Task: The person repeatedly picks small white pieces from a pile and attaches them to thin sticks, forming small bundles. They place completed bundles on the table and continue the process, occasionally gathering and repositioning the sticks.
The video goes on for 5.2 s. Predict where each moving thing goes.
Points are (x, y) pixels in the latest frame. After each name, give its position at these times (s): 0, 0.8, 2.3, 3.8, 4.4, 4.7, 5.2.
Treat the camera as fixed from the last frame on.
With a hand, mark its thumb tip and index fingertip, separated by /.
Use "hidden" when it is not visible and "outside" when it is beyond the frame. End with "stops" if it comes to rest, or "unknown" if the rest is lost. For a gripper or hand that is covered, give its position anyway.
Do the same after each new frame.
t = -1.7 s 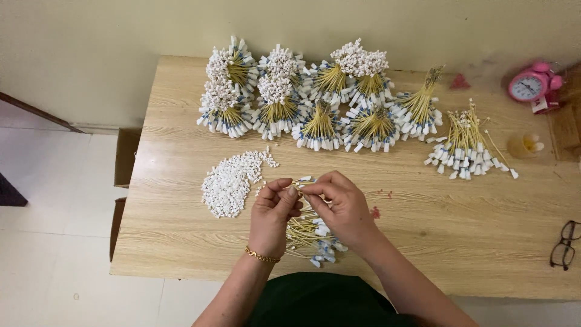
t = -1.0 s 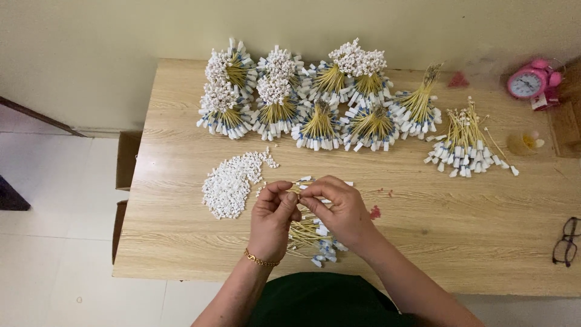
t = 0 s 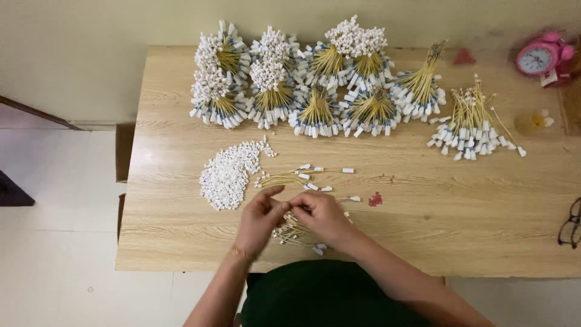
yellow wire with white connector: (295, 172) (300, 171) (302, 175) (303, 183) (305, 187) (308, 191) (303, 211)
left hand: (288, 205)/(281, 188) (300, 177)/(300, 171) (290, 185)/(288, 181) (296, 185)/(290, 174) (298, 188)/(293, 174) (298, 191)/(293, 173) (286, 221)/(282, 206)
right hand: (291, 211)/(288, 208) (410, 198)/(412, 192) (381, 180)/(383, 177) (301, 186)/(301, 184) (303, 186)/(300, 182) (308, 196)/(305, 190) (287, 224)/(284, 220)

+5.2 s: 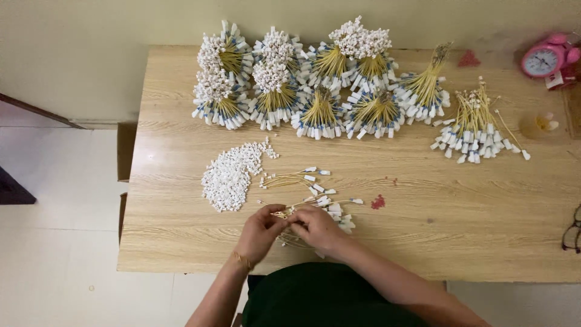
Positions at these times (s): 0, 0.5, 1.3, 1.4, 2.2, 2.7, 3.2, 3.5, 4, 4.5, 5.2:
yellow wire with white connector: (296, 174) (299, 173) (303, 174) (305, 178) (317, 172) (294, 180) (290, 183) (294, 185) (312, 185) (311, 190) (314, 205)
left hand: (289, 223)/(286, 208) (273, 176)/(274, 175) (286, 178)/(282, 175) (287, 182)/(285, 180) (288, 181)/(289, 177) (288, 181)/(290, 180) (285, 180)/(287, 183) (288, 182)/(291, 184) (299, 191)/(296, 179) (298, 192)/(296, 179) (298, 206)/(296, 186)
right hand: (291, 226)/(288, 222) (382, 190)/(379, 184) (386, 181)/(389, 179) (387, 177)/(390, 178) (312, 210)/(311, 204) (318, 205)/(316, 200) (318, 203)/(317, 196) (317, 199)/(316, 192) (310, 191)/(305, 189) (304, 195)/(303, 188) (303, 212)/(299, 206)

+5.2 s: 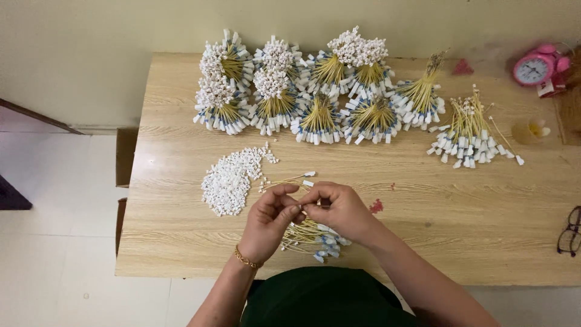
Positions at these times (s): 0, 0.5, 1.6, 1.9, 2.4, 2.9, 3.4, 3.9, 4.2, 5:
yellow wire with white connector: hidden (286, 189) (293, 185) (299, 182) (305, 181) (308, 181) (307, 181) (309, 187) (312, 191) (310, 215)
left hand: (297, 207)/(295, 188) (269, 199)/(267, 191) (280, 189)/(277, 187) (292, 187)/(288, 183) (297, 185)/(296, 179) (301, 186)/(298, 178) (303, 185)/(298, 176) (304, 191)/(299, 178) (305, 194)/(301, 180) (293, 223)/(289, 203)
right hand: (303, 213)/(299, 208) (300, 222)/(295, 219) (391, 184)/(394, 187) (382, 174)/(384, 174) (316, 181)/(313, 177) (315, 186)/(316, 181) (315, 189)/(313, 180) (306, 193)/(307, 189) (307, 194)/(308, 190) (298, 222)/(291, 218)

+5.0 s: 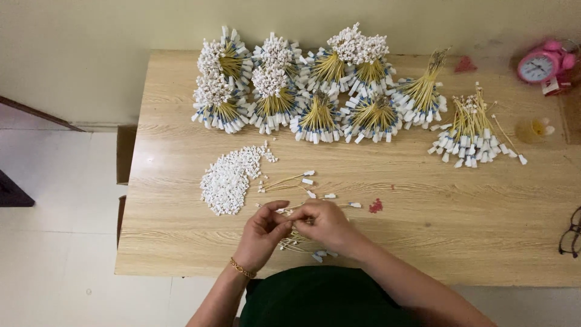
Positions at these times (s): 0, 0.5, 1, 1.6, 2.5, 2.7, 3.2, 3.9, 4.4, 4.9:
yellow wire with white connector: (286, 188) (286, 188) (289, 184) (292, 181) (316, 177) (313, 183) (313, 189) (318, 210) (315, 206) hidden
left hand: (291, 224)/(287, 204) (264, 197)/(259, 194) (269, 192)/(267, 190) (276, 184)/(274, 182) (302, 186)/(296, 170) (305, 189)/(299, 173) (307, 193)/(303, 175) (300, 217)/(298, 197) (265, 194)/(264, 188) (270, 189)/(267, 188)
right hand: (296, 223)/(289, 219) (353, 201)/(349, 193) (395, 194)/(398, 192) (385, 189)/(388, 190) (312, 187)/(311, 181) (308, 188)/(307, 185) (309, 193)/(311, 186) (305, 218)/(301, 213) (312, 208)/(308, 203) (382, 216)/(386, 210)

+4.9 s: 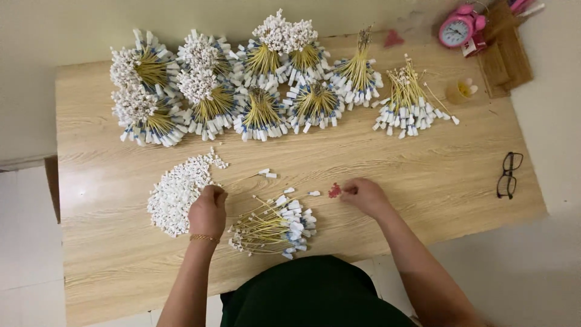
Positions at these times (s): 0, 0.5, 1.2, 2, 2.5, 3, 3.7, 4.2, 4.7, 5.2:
yellow wire with white connector: (247, 183) (257, 177) (258, 187) (253, 182) (255, 188) (258, 195) (259, 224) hidden hidden hidden
left hand: (226, 196)/(223, 195) (238, 196)/(235, 194) (241, 196)/(239, 192) (242, 190)/(234, 180) (244, 194)/(237, 182) (246, 198)/(241, 185) (242, 237)/(238, 223) (218, 228)/(217, 225) (221, 194)/(219, 189) (219, 191)/(216, 186)
right hand: (342, 198)/(345, 191) (344, 184)/(347, 177) (316, 175)/(319, 175) (256, 193)/(254, 183) (248, 196)/(247, 194) (247, 200)/(246, 198) (244, 235)/(237, 234) (287, 189)/(289, 183) (288, 188)/(289, 182) (281, 186)/(287, 183)

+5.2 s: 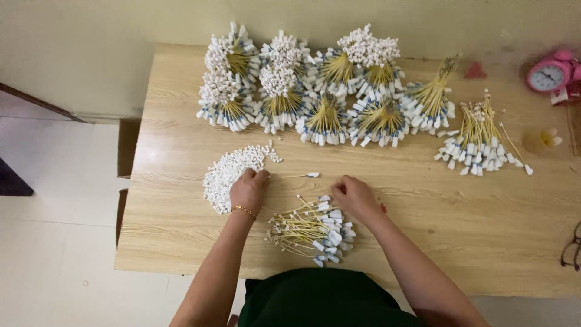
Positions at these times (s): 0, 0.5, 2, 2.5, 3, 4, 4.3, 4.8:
yellow wire with white connector: (290, 176) (291, 176) (323, 181) (320, 190) (321, 198) (309, 204) hidden hidden
left hand: (268, 182)/(267, 177) (265, 184)/(262, 180) (302, 191)/(301, 183) (307, 191)/(306, 185) (310, 195)/(305, 184) (303, 203)/(299, 187) (282, 212)/(280, 204) (256, 241)/(258, 230)
right hand: (329, 192)/(335, 190) (333, 206)/(333, 197) (313, 190)/(313, 185) (318, 191)/(314, 189) (316, 197)/(315, 192) (304, 206)/(304, 205) (300, 243)/(303, 200) (304, 256)/(298, 206)

